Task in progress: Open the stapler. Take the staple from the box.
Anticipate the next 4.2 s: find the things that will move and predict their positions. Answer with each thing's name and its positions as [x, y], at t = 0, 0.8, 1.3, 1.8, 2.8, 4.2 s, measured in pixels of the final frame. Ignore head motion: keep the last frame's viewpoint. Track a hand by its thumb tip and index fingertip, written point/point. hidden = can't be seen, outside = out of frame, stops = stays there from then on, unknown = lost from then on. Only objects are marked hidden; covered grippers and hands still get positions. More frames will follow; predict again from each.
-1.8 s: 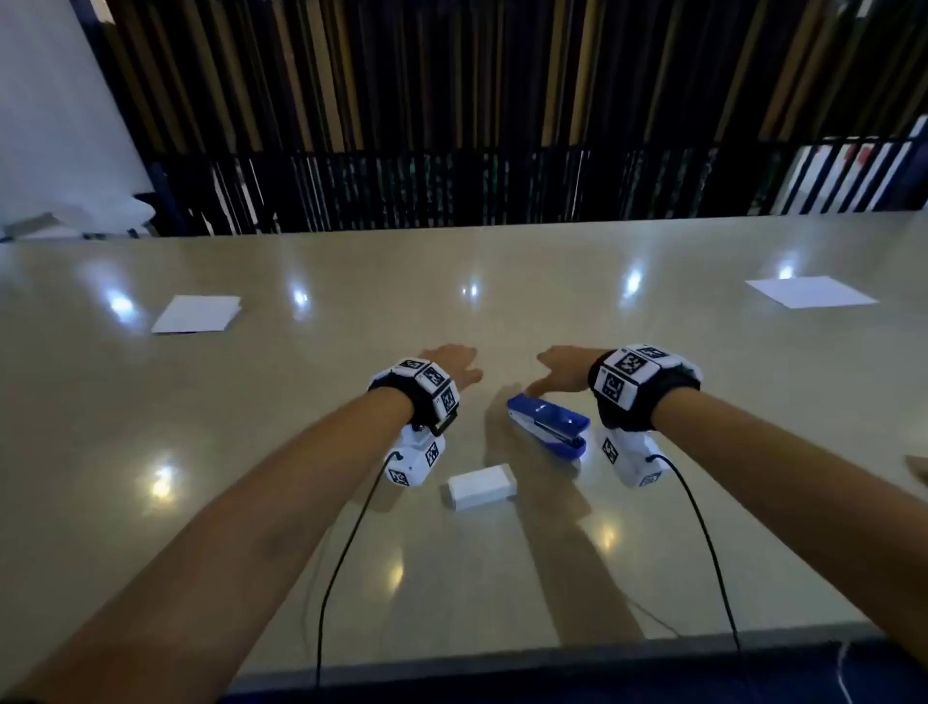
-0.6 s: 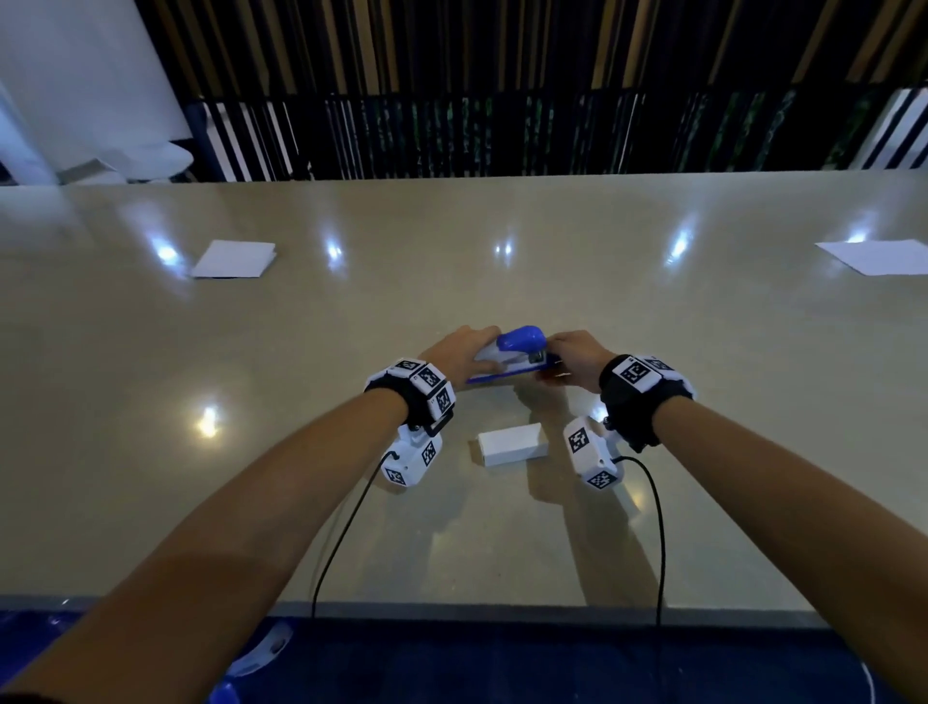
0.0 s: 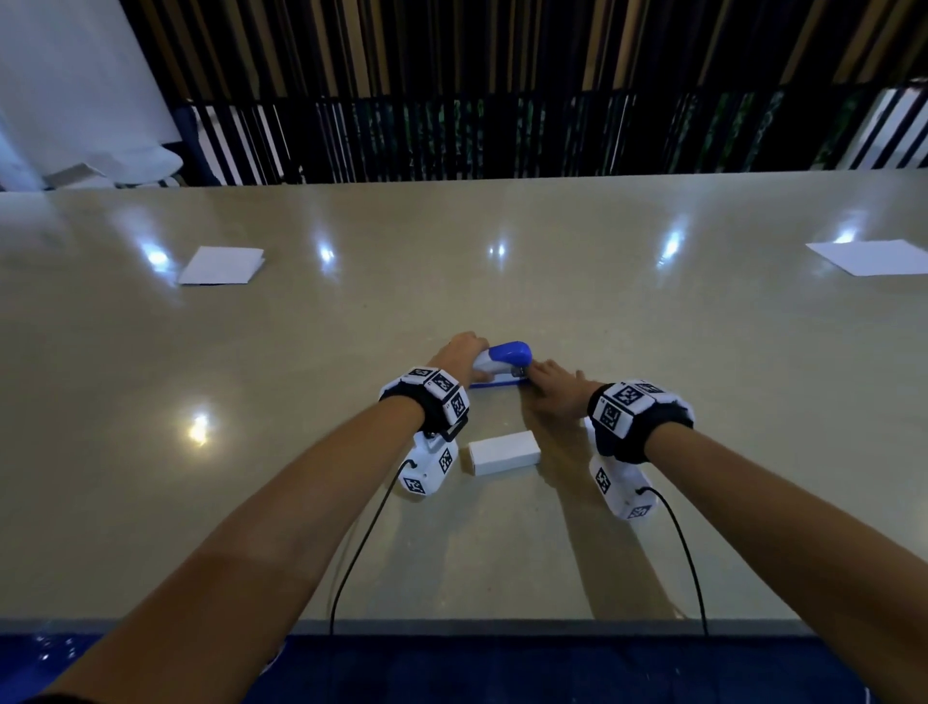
blue and white stapler: [503, 364] [502, 355] [479, 353] [465, 361] [424, 361] [424, 361]
small white staple box: [503, 453] [503, 453] [503, 453] [503, 453] [503, 453] [514, 372]
left hand: [494, 374]/[484, 358] [507, 333]/[500, 312] [465, 315]/[466, 295] [409, 365]/[406, 336] [487, 398]/[481, 404] [521, 367]/[507, 346]
right hand: [534, 401]/[526, 369] [526, 393]/[524, 362] [527, 389]/[527, 357] [526, 392]/[526, 357] [505, 416]/[516, 413] [505, 384]/[513, 365]

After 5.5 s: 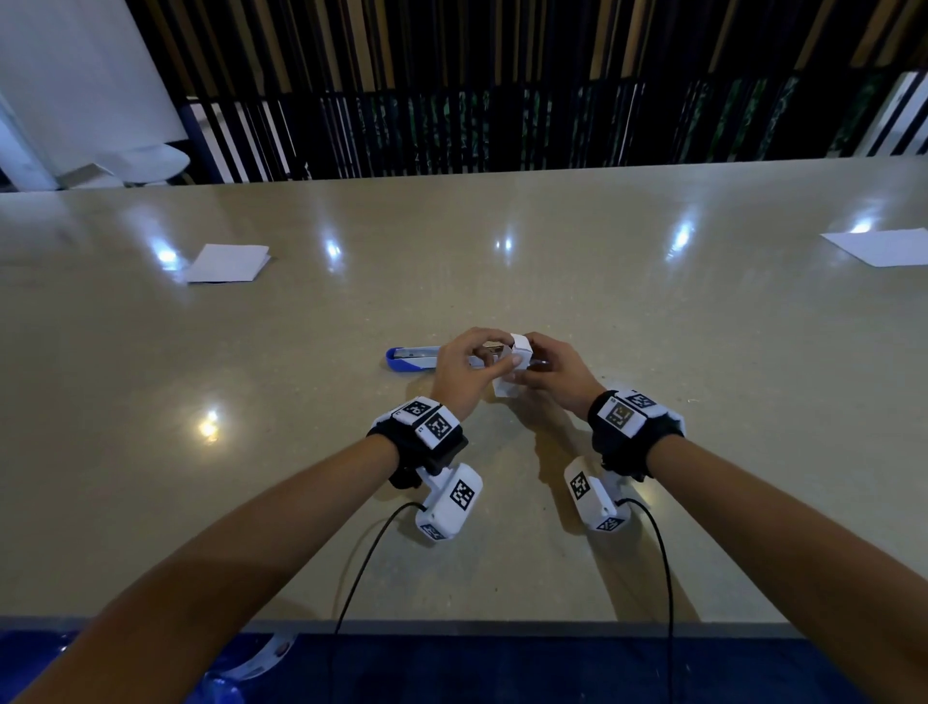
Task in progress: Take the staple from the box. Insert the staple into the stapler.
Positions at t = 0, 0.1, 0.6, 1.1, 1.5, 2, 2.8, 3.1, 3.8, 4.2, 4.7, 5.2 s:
left hand: [516, 355]/[511, 341] [518, 355]/[511, 340] [510, 347]/[503, 347] [535, 365]/[535, 347] [528, 371]/[524, 349] [525, 371]/[520, 352] [525, 364]/[524, 352] [517, 361]/[513, 346] [516, 364]/[501, 342] [513, 375]/[497, 336] [500, 356]/[504, 349] [501, 379]/[503, 367]
right hand: [509, 376]/[510, 353] [509, 373]/[511, 351] [511, 380]/[513, 359] [513, 384]/[518, 357] [516, 374]/[535, 337] [517, 372]/[525, 373] [519, 373]/[533, 354] [515, 370]/[512, 351] [513, 362]/[506, 338] [509, 362]/[504, 352] stops

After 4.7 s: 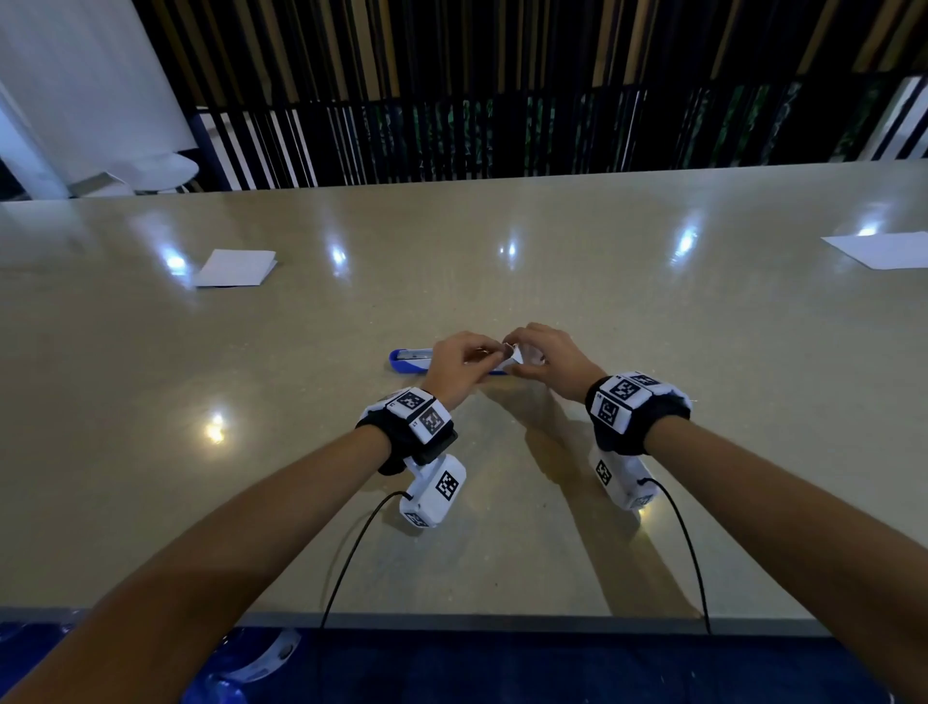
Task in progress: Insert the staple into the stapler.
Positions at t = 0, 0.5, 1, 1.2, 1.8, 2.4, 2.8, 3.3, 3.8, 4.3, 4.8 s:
small white staple box: [515, 357] [515, 365] [513, 365] [515, 367] [522, 364] [526, 357] [529, 365] stops
left hand: [502, 357]/[505, 350] [503, 380]/[504, 368] [505, 381]/[508, 375] [504, 377]/[507, 371] [514, 374]/[516, 368] [502, 359]/[516, 361] [509, 368]/[518, 371] [504, 370]/[511, 370] [507, 364]/[509, 367] [507, 354]/[503, 350] [511, 356]/[502, 353]
right hand: [505, 366]/[506, 350] [522, 370]/[509, 353] [519, 368]/[504, 350] [519, 375]/[501, 352] [522, 378]/[507, 355] [528, 364]/[514, 343] [536, 375]/[515, 351] [531, 377]/[512, 353] [528, 380]/[521, 358] [522, 379]/[518, 356] [520, 381]/[514, 358]

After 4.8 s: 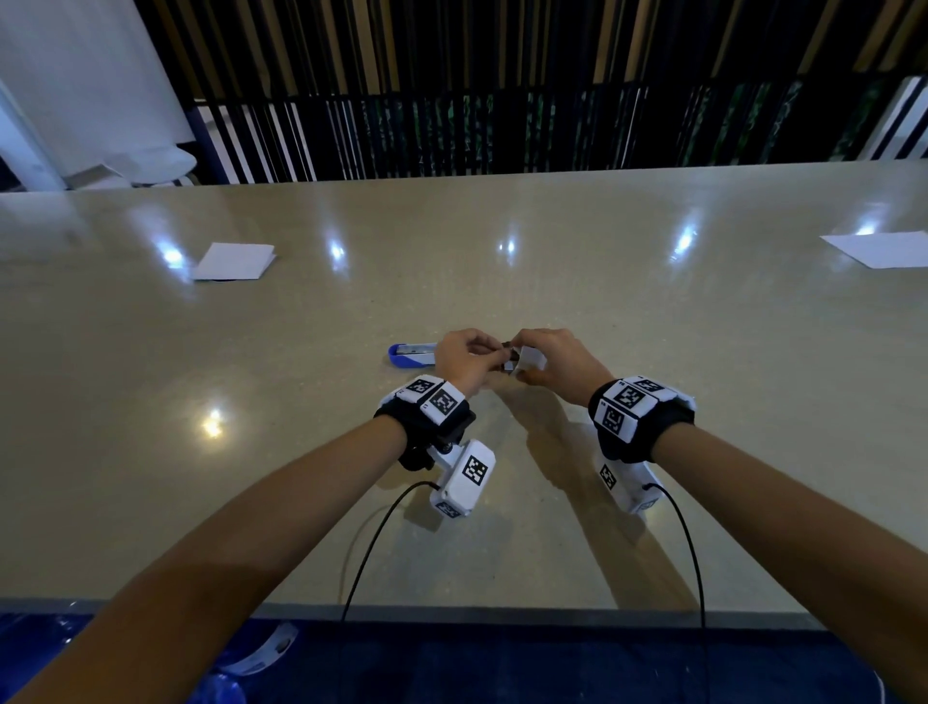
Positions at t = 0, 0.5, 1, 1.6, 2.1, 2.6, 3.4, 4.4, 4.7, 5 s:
strip of metal staples: hidden [502, 344] [504, 334] [505, 332] [503, 329] [509, 325] [502, 330] [508, 318] [504, 307] [465, 313]
left hand: [509, 351]/[501, 349] [494, 339]/[487, 331] [485, 325]/[478, 317] [496, 329]/[491, 315] [515, 330]/[507, 317] [512, 325]/[510, 314] [495, 332]/[499, 332] [491, 307]/[493, 307] [482, 298]/[486, 300] [456, 299]/[467, 294]
right hand: [518, 377]/[513, 354] [525, 371]/[524, 348] [518, 362]/[523, 344] [507, 355]/[519, 338] [507, 349]/[516, 329] [515, 330]/[521, 329] [515, 340]/[512, 331] [520, 335]/[517, 335] stops

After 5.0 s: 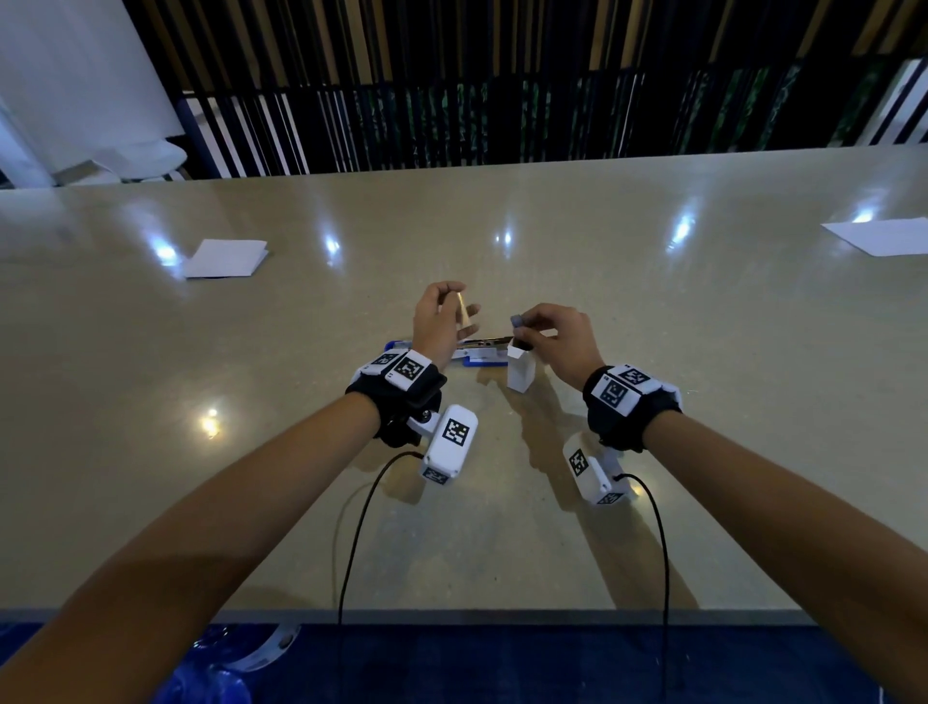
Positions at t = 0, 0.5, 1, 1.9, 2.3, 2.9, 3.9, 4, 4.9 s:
small white staple box: [521, 369] [523, 369] [521, 370] [518, 367] [519, 365] [519, 371] [520, 375] [522, 376] [521, 429]
strip of metal staples: [463, 309] [500, 343] [492, 341] [489, 332] hidden hidden hidden hidden hidden
left hand: [453, 295]/[464, 289] [532, 358]/[524, 333] [528, 364]/[522, 345] [521, 333]/[517, 329] [521, 336]/[520, 335] [527, 358]/[523, 338] [520, 360]/[514, 346] [523, 358]/[517, 347] [437, 332]/[454, 342]
right hand: [520, 330]/[520, 329] [534, 327]/[531, 314] [535, 329]/[536, 325] [547, 316]/[550, 320] [522, 335]/[525, 329] [519, 345]/[520, 338] [509, 345]/[505, 333] [512, 342]/[509, 341] [489, 435]/[475, 412]

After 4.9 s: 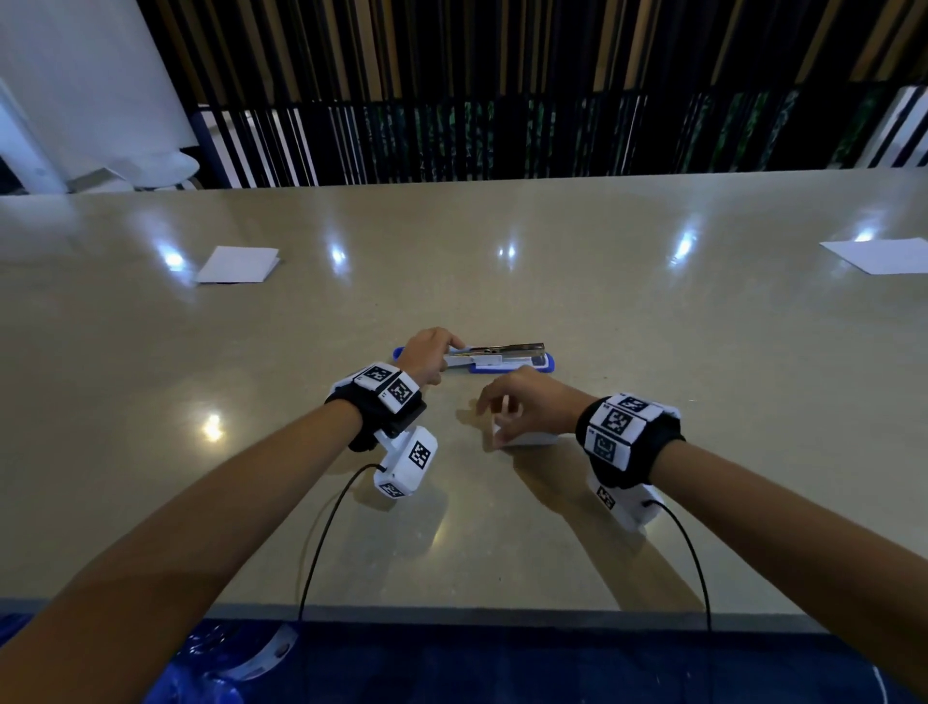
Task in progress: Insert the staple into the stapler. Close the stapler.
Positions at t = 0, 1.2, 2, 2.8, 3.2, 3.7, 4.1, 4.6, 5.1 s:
left hand: [444, 338]/[461, 348] [466, 364]/[462, 335] [467, 374]/[462, 335] stops
right hand: [494, 439]/[481, 417] [535, 347]/[530, 341] [533, 351]/[529, 343] [528, 341]/[519, 339] [514, 346]/[519, 345] [510, 349]/[504, 348] [513, 347]/[511, 339] [524, 342]/[514, 328] [520, 350]/[513, 343]

